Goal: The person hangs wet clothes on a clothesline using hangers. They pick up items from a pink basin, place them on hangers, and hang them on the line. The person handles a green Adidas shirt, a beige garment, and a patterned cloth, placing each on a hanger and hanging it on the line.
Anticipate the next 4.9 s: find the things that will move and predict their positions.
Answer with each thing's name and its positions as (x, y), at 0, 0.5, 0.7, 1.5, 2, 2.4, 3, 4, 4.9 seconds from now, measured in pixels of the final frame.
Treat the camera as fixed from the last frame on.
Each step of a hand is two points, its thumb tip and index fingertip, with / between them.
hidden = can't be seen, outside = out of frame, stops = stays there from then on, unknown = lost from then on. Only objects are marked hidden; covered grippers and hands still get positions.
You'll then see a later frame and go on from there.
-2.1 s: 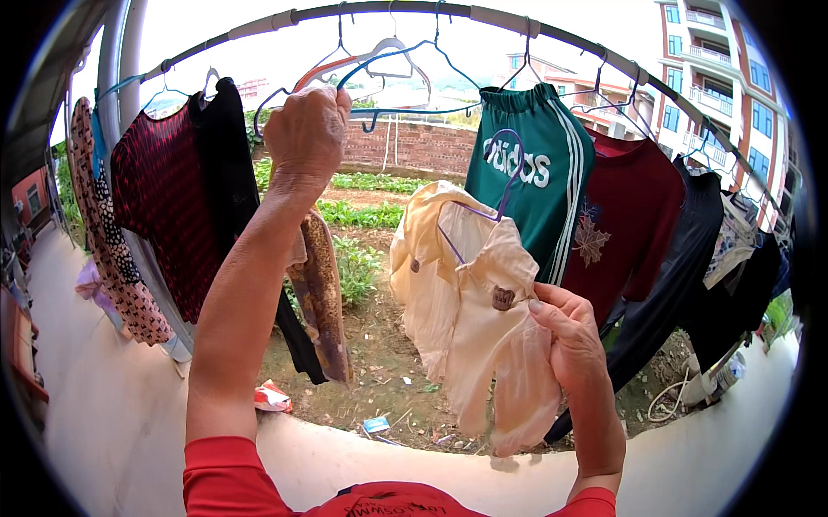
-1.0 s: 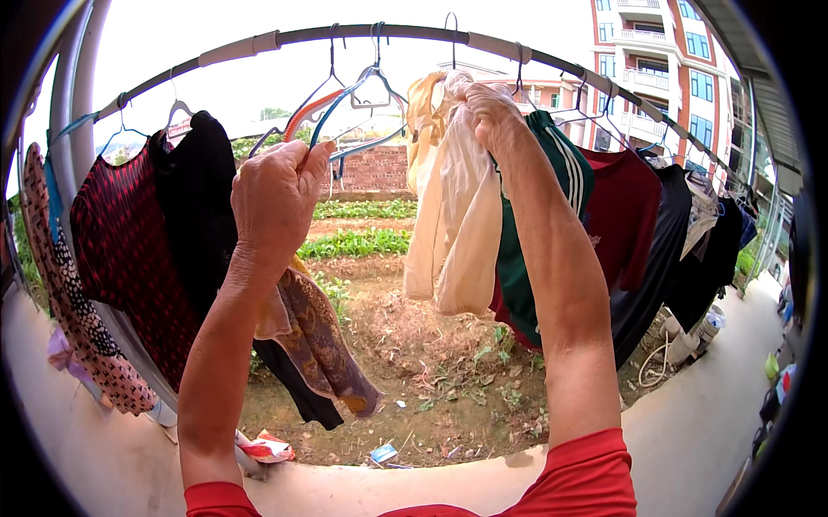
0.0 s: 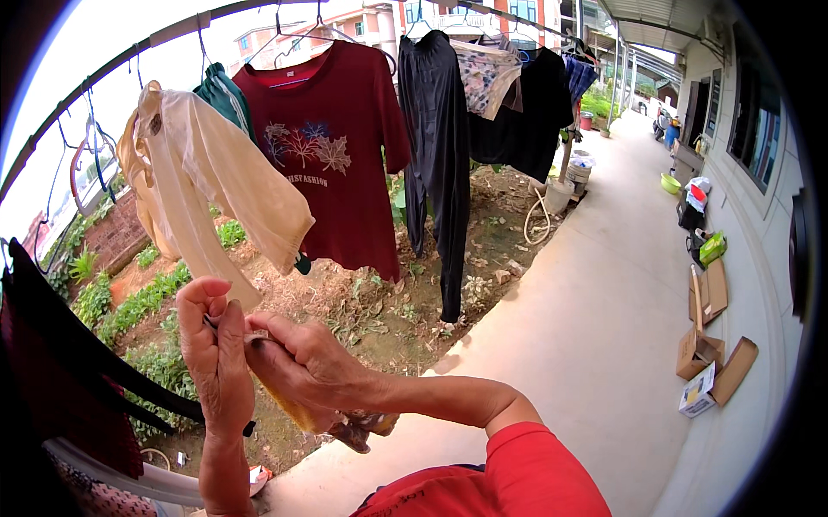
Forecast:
brown and yellow patterned cloth: (317, 407) (566, 305) (599, 281) (629, 216) (631, 170) (621, 151) (614, 133) (580, 117) (585, 117)
white and orange plastic hanger: hidden hidden hidden hidden hidden hidden (607, 71) (579, 55) (579, 53)
left hand: (231, 305)/(225, 288) (539, 293)/(533, 282) (562, 279)/(561, 278) (604, 196)/(605, 203) (609, 150)/(609, 155) (614, 143)/(611, 145) (608, 127)/(604, 126) (574, 111)/(573, 111) (578, 110)/(577, 110)
right hand: (261, 350)/(250, 327) (574, 234)/(558, 242) (624, 227)/(612, 228) (650, 200)/(647, 203) (645, 162)/(641, 164) (634, 142)/(630, 142) (608, 123)/(605, 121) (591, 58)/(591, 57) (587, 55)/(587, 54)

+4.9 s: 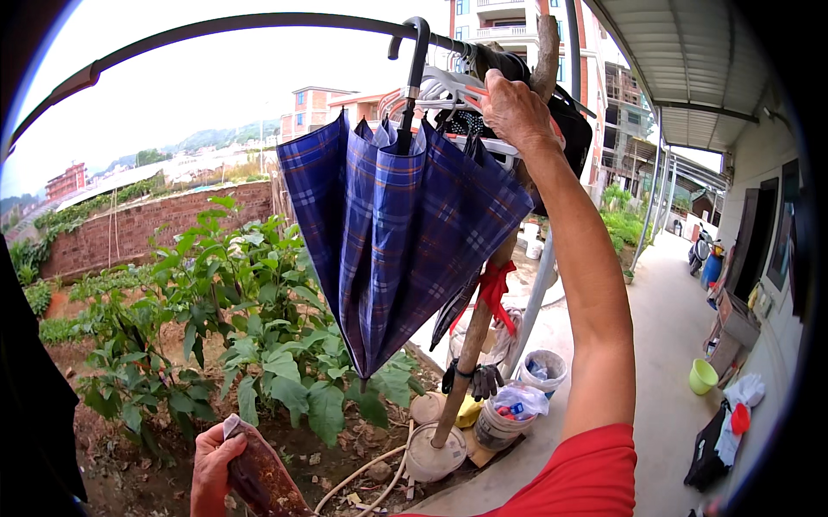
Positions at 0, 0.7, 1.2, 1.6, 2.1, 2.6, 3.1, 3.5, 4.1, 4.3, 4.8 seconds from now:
brown and yellow patterned cloth: (263, 476) (279, 469) (269, 479) (218, 492) outside (88, 481) (106, 445) (152, 455) outside outside hidden
white and orange plastic hanger: (453, 93) (485, 108) (599, 232) (438, 456) outside outside outside (206, 500) (140, 502) hidden hidden
left hand: (241, 437)/(247, 432) (254, 434)/(262, 428) (249, 439)/(256, 435) (192, 440)/(199, 434) (106, 466)/(114, 465) unknown
right hand: (489, 94)/(495, 93) (538, 93)/(539, 96) (656, 341)/(660, 329) (511, 481)/(503, 476) (310, 504)/(311, 509) outside (239, 516)/outside (242, 490)/(246, 499) (213, 503)/(225, 511) outside outside

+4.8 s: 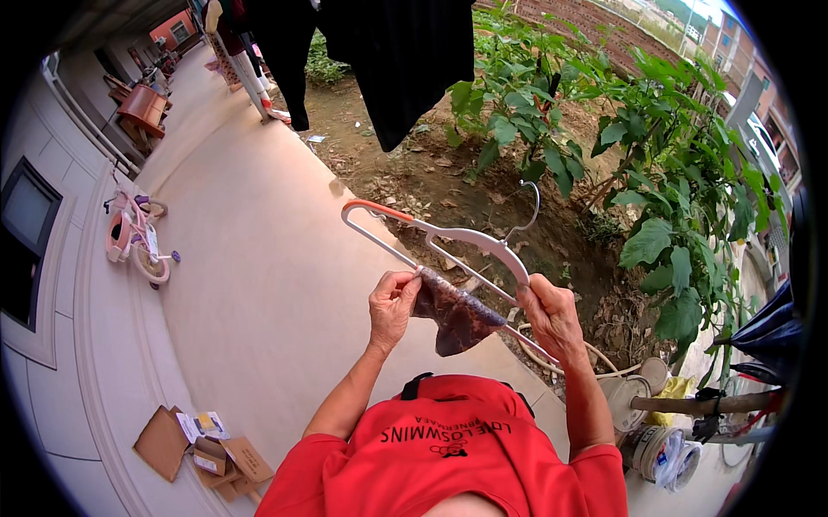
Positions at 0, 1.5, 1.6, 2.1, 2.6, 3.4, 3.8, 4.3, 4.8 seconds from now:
brown and yellow patterned cloth: (455, 310) (420, 298) (415, 293) (422, 323) (468, 305) (460, 319) (571, 198) (647, 24) (619, 23)
white and orange plastic hanger: (455, 262) (466, 234) (451, 228) (449, 272) (459, 272) (469, 295) (687, 14) hidden hidden
left hand: (418, 281)/(417, 280) (371, 328)/(394, 304) (367, 326)/(392, 303) (362, 347)/(375, 323) (382, 365)/(395, 346) (334, 305)/(368, 277) (276, 192)/(302, 178) (311, 234)/(318, 234) (347, 219)/(351, 221)
right hand: (523, 291)/(533, 299) (554, 228)/(564, 216) (522, 255)/(527, 244) (479, 286)/(482, 288) (527, 274)/(529, 268) (612, 332)/(601, 325) (785, 178)/(771, 169) unknown

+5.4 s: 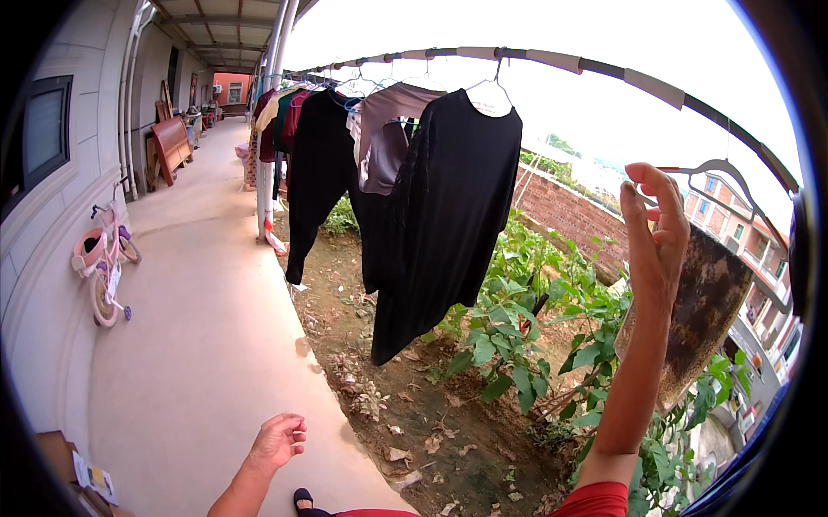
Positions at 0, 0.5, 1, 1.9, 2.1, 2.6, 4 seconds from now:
black V-neck shirt on hanger: (446, 213) (446, 213) (456, 224) (599, 284) (603, 286) (465, 296) (465, 296)
mauve bra on blue hanger: (388, 132) (388, 132) (388, 132) (388, 132) (388, 132) (388, 132) (455, 142)
floral underwear on hanger: (356, 133) (356, 133) (356, 133) (356, 133) (356, 133) (356, 133) (370, 120)
left hand: (296, 421)/(298, 420) (246, 368)/(248, 368) (291, 337)/(292, 337) (342, 326)/(343, 326) (346, 322)/(348, 322) (341, 211)/(342, 212) (375, 87)/(385, 83)
right hand: (625, 188)/(630, 172) (488, 77)/(502, 86) (488, 80)/(496, 88) (640, 129)/(636, 125) (630, 129)/(625, 132) (414, 42)/(451, 31) (479, 74)/(488, 77)

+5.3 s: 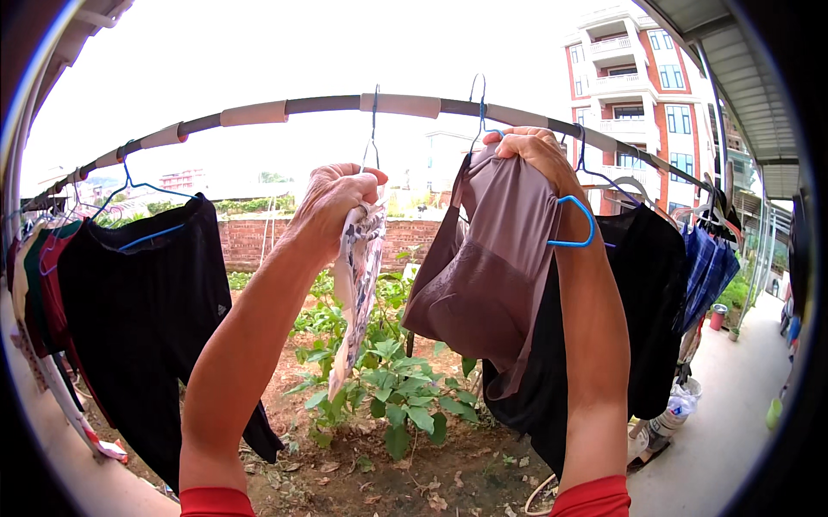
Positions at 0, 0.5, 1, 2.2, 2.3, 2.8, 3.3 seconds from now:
mauve bra on blue hanger: (489, 265) (473, 279) (474, 340) stops
floral underwear on hanger: (358, 278) (375, 297) (406, 277) stops
black pants on blue hanger: (142, 323) (142, 323) (142, 323) (132, 358) (133, 357) (142, 341) (197, 331)
left hand: (373, 187)/(383, 181) (359, 182)/(363, 200) (56, 276)/(49, 272) (133, 453)/(139, 457) (131, 456)/(138, 464) (165, 494)/(164, 495) outside/(220, 511)
right hand: (505, 152)/(497, 150) (498, 165)/(504, 157) (285, 262)/(290, 242) (96, 200)/(109, 198) (98, 201)/(111, 200) (110, 199)/(119, 200) (174, 154)/(174, 159)

